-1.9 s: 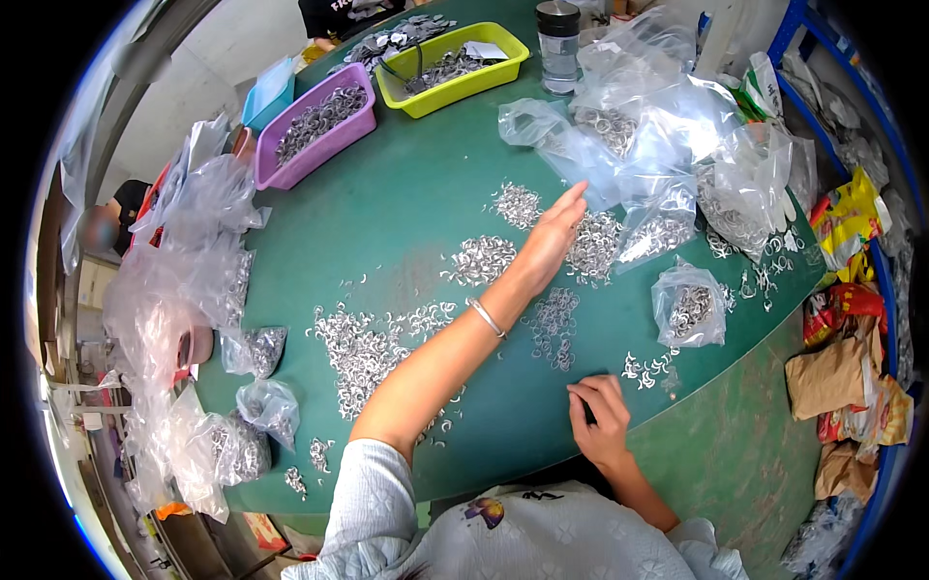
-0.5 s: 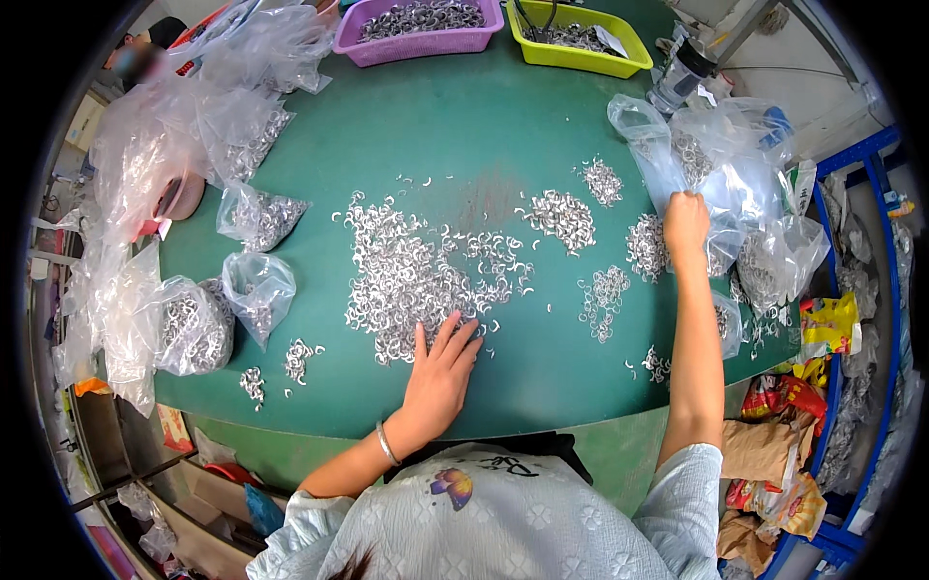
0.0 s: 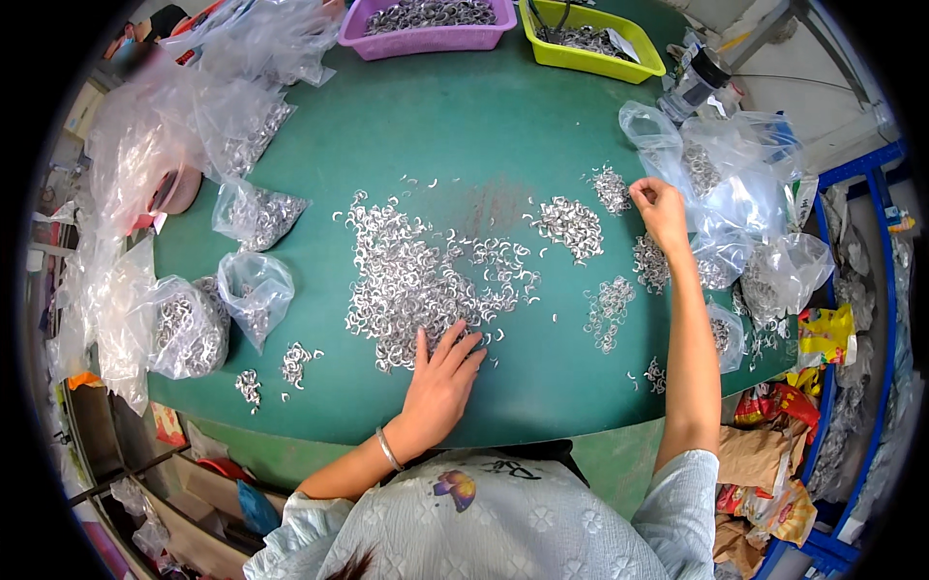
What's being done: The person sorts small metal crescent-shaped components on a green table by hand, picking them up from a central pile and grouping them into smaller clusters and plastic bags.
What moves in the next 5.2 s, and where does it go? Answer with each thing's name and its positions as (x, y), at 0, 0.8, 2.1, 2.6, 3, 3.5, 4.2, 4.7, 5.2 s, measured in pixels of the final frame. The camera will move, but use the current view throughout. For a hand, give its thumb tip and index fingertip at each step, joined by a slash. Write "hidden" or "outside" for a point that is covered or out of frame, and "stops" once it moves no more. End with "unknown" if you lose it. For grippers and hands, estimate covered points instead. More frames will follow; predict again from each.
left hand: (468, 377)/(482, 354) (419, 375)/(434, 356) (398, 509)/(404, 513) (416, 461)/(419, 466) (406, 405)/(409, 405) (446, 410)/(396, 379) (467, 423)/(470, 409) (438, 368)/(436, 357) (465, 386)/(462, 369)
right hand: (634, 191)/(636, 190) (497, 404)/(484, 360) (557, 463)/(555, 464) (559, 415)/(557, 404) (545, 406)/(553, 389) (499, 424)/(496, 390) (539, 396)/(535, 383) (500, 371)/(499, 352) (488, 378)/(485, 362)

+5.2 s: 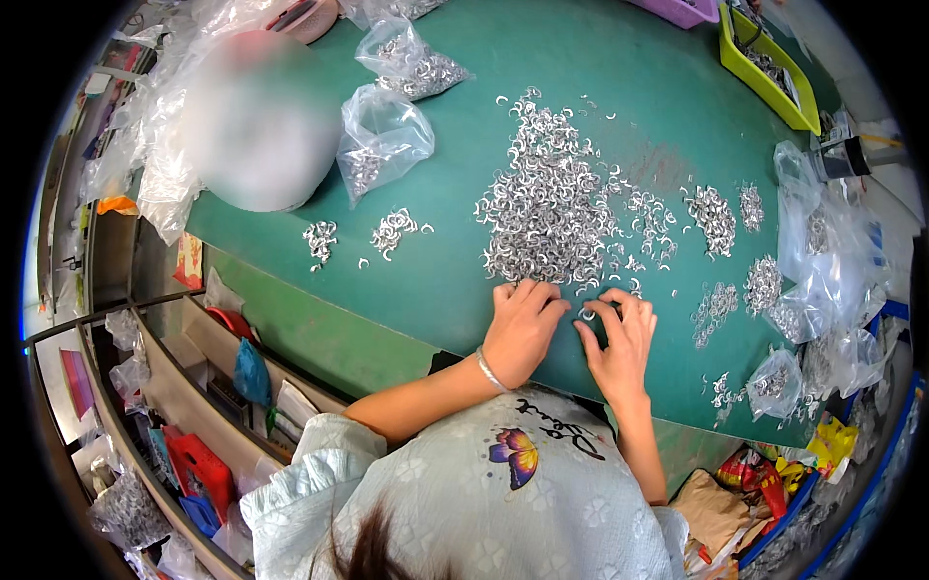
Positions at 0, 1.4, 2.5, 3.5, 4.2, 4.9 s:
few silver metal crescents: hidden hidden hidden (477, 292) (455, 269) (455, 269)
left hand: (560, 323)/(567, 304) (552, 350)/(565, 321) (586, 357)/(599, 347) (482, 305)/(489, 295) (592, 323)/(621, 297) (590, 346)/(604, 329)
right hand: (585, 324)/(592, 307) (595, 343)/(595, 321) (631, 359)/(638, 352) (676, 359)/(687, 351) (595, 362)/(607, 326) (629, 366)/(633, 341)

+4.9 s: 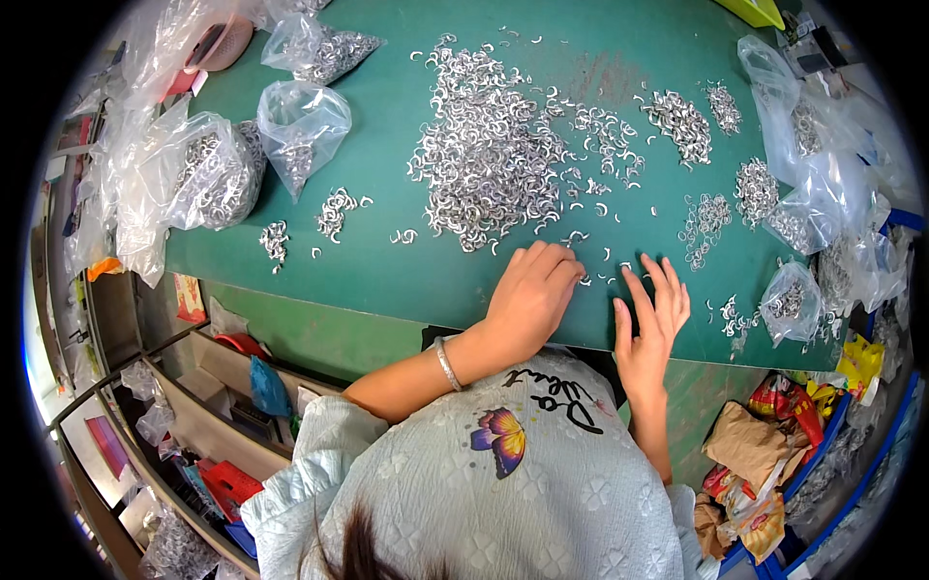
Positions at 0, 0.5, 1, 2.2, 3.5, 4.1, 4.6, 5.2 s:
left hand: (571, 288)/(582, 267) (565, 291)/(572, 274) (555, 282)/(565, 260) (566, 290)/(576, 271) (544, 299)/(545, 283) (538, 291)/(537, 271) (539, 290)/(541, 267) (528, 258)/(526, 242)
right hand: (620, 304)/(619, 275) (603, 308)/(599, 278) (600, 322)/(605, 296) (585, 324)/(594, 287) (587, 294)/(591, 272) (559, 296)/(564, 280) (575, 293)/(578, 284) (679, 275)/(680, 273)

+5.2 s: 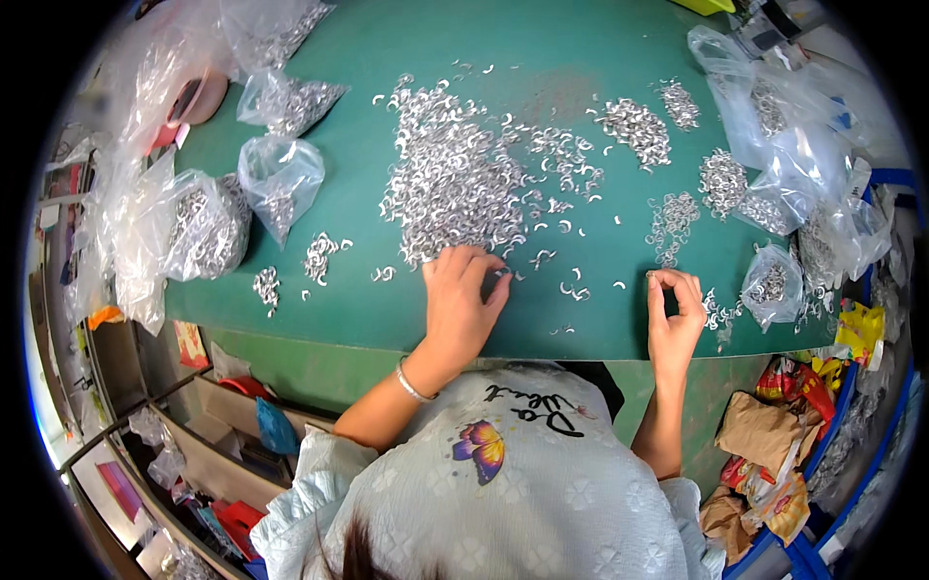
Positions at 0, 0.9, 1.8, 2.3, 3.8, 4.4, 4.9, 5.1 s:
left hand: (504, 282)/(499, 267) (619, 262)/(633, 243) (554, 293)/(563, 278) (530, 328)/(548, 328) (520, 292)/(518, 284) (540, 294)/(539, 283) (542, 317)/(546, 307) (544, 327)/(545, 315)
right hand: (653, 278)/(654, 277) (645, 265)/(658, 262) (613, 237)/(621, 234) (585, 313)/(590, 304) (595, 276)/(596, 269) (607, 286)/(609, 280) (600, 313)/(604, 298) (581, 337)/(585, 318)

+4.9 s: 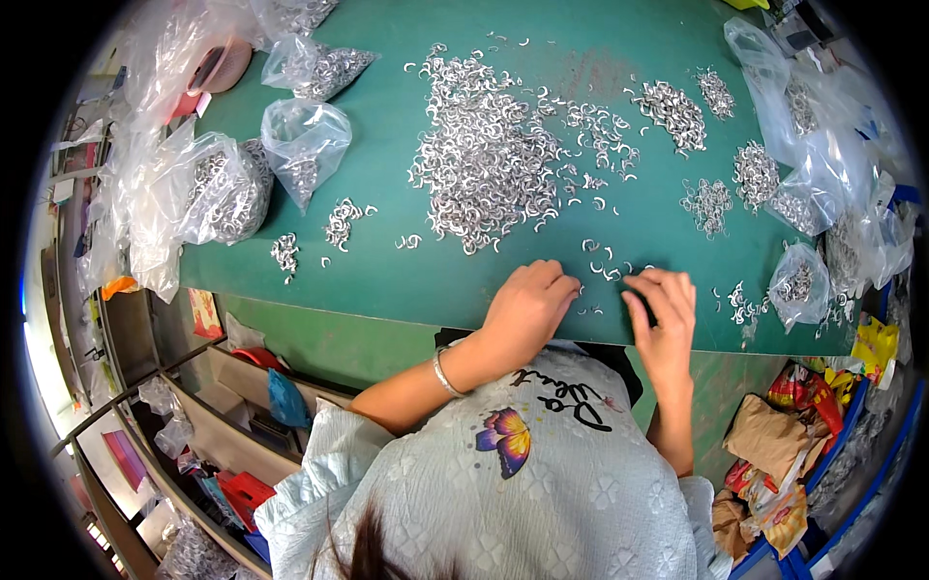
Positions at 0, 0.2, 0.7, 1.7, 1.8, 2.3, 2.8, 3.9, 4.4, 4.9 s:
left hand: (569, 296)/(574, 285) (571, 306)/(573, 294) (579, 316)/(580, 311) (583, 303)/(589, 301) (578, 301)/(589, 301) (588, 266)/(620, 265) (590, 232)/(637, 239) (602, 239)/(632, 242) (594, 246)/(621, 246) (550, 355)/(574, 359)
right hand: (628, 296)/(634, 280) (608, 319)/(613, 300) (599, 320)/(603, 299) (757, 209)/(759, 202) (757, 213)/(758, 205) (656, 282)/(658, 264) (596, 297)/(607, 281) (742, 196)/(737, 191) (761, 212)/(764, 199) (630, 307)/(626, 281)

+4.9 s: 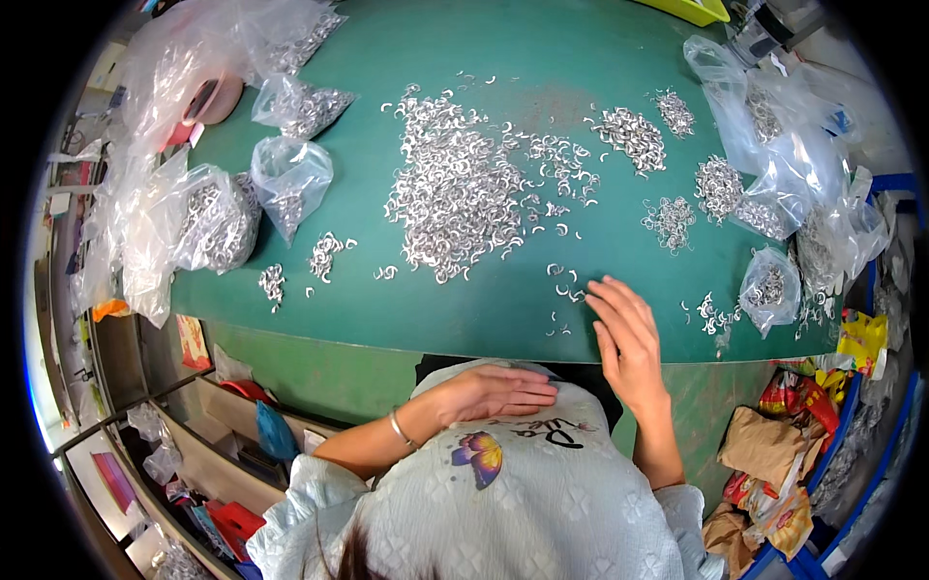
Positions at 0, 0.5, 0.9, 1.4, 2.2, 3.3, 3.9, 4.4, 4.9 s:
left hand: (524, 378)/(549, 382) (531, 335)/(572, 359) (536, 341)/(574, 356) (544, 373)/(566, 375) (602, 278)/(622, 262) (550, 302)/(569, 286) (555, 318)/(574, 289) (563, 319)/(576, 291) (564, 396)/(579, 387)
right hand: (597, 327)/(591, 303) (543, 390)/(534, 367) (533, 389)/(529, 362) (625, 361)/(610, 343) (682, 263)/(665, 248) (706, 113)/(687, 107) (637, 277)/(629, 261) (611, 303)/(614, 288) (602, 312)/(606, 303)

